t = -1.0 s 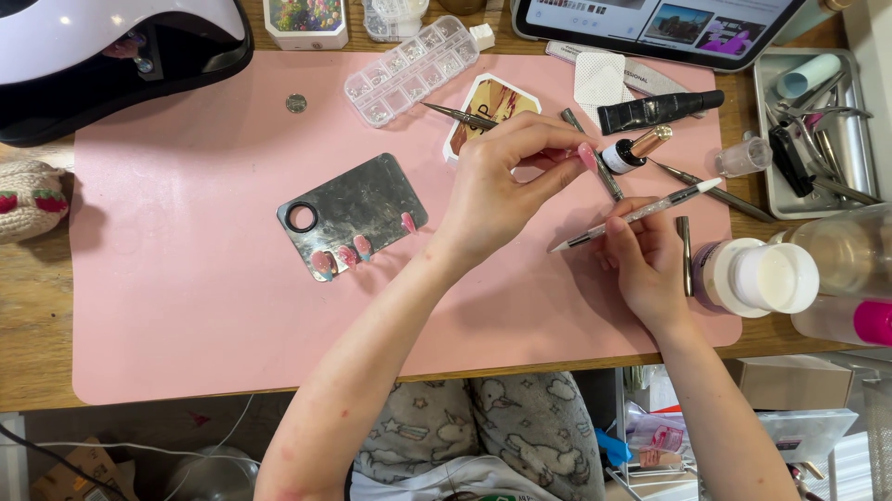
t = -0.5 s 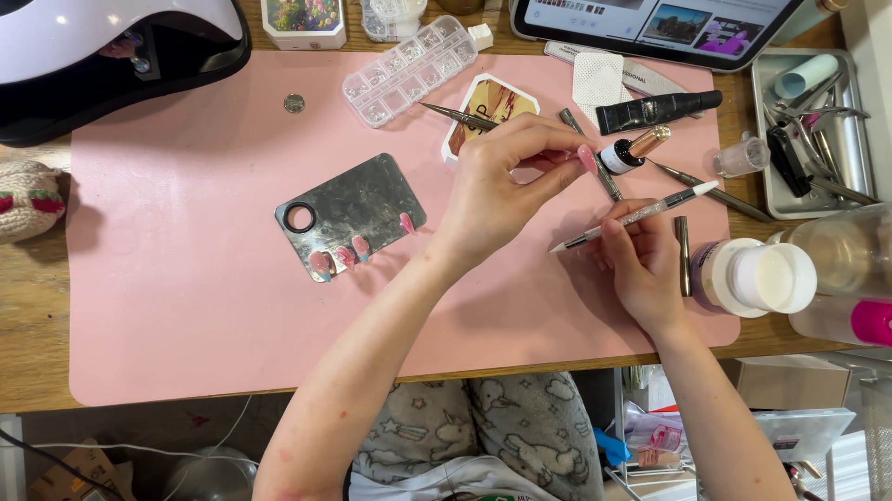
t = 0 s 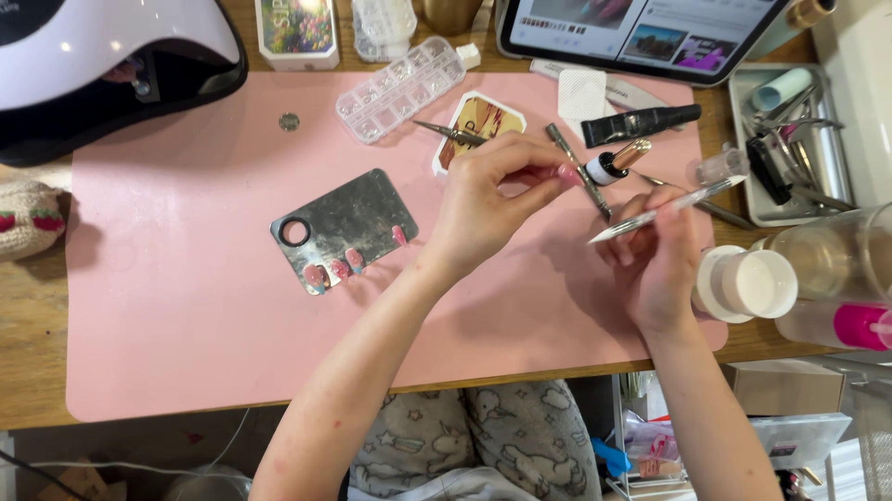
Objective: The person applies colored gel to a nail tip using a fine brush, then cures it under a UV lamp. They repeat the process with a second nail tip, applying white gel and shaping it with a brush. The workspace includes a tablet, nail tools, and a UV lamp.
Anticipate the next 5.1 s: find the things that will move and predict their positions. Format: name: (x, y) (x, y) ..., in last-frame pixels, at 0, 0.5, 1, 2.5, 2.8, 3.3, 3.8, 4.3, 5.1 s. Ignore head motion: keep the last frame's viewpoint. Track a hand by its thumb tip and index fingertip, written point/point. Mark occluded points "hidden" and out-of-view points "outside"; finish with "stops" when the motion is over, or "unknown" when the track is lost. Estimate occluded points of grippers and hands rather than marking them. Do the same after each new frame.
pink nail tip on a small stick: (569, 174) (572, 195) (580, 195) (584, 201) stops
glittery nail art pen with white tips: (666, 209) (684, 204) (684, 227) (682, 236) stops
left hand: (571, 176)/(572, 164) (577, 194)/(582, 176) (583, 194)/(591, 179) (589, 196)/(594, 184) (585, 199)/(590, 167) (588, 199)/(597, 176) stops
right hand: (674, 207)/(652, 206) (662, 193)/(650, 184) (632, 204)/(648, 202) (622, 209)/(638, 209) stops

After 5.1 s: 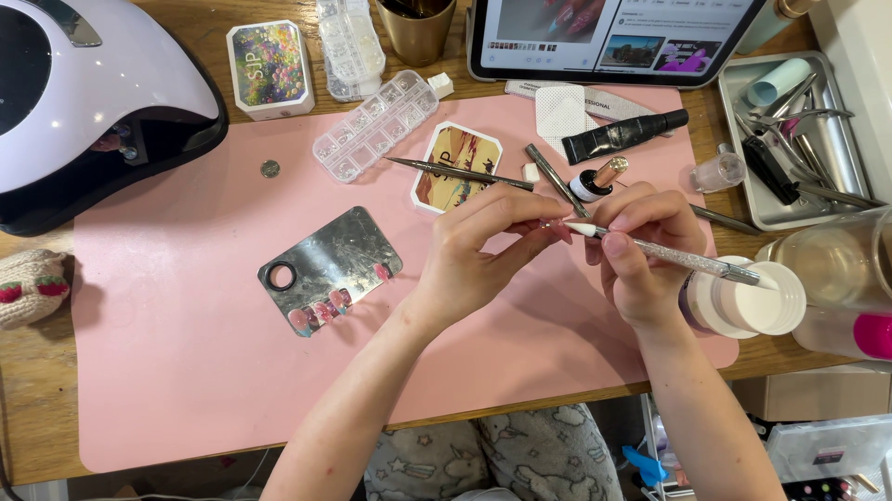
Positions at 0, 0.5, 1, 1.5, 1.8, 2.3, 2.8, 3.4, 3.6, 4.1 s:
pink nail tip on a small stick: (560, 231) (556, 238) (613, 295) (712, 318) (712, 318) (714, 318) (721, 324) (668, 271) (664, 266) (660, 263)
glittery nail art pen with white tips: (670, 256) (683, 264) outside (867, 356) (859, 353) (863, 353) (882, 359) (828, 374) (817, 369) (795, 360)
left hand: (564, 227)/(571, 211) (564, 234)/(572, 218) (616, 296)/(625, 288) (719, 309)/(740, 311) (719, 309)/(738, 310) (724, 310)/(739, 313) (724, 318)/(744, 317) (692, 283)/(691, 271) (693, 275)/(702, 258) (686, 275)/(694, 257)
right hand: (609, 231)/(622, 228) (637, 238)/(647, 233) (888, 384)/(841, 339) (837, 328)/(816, 317) (829, 325)/(808, 318) (834, 327)/(810, 317) (850, 340)/(832, 323) (821, 367)/(794, 338) (813, 366)/(791, 334) (777, 354)/(763, 320)

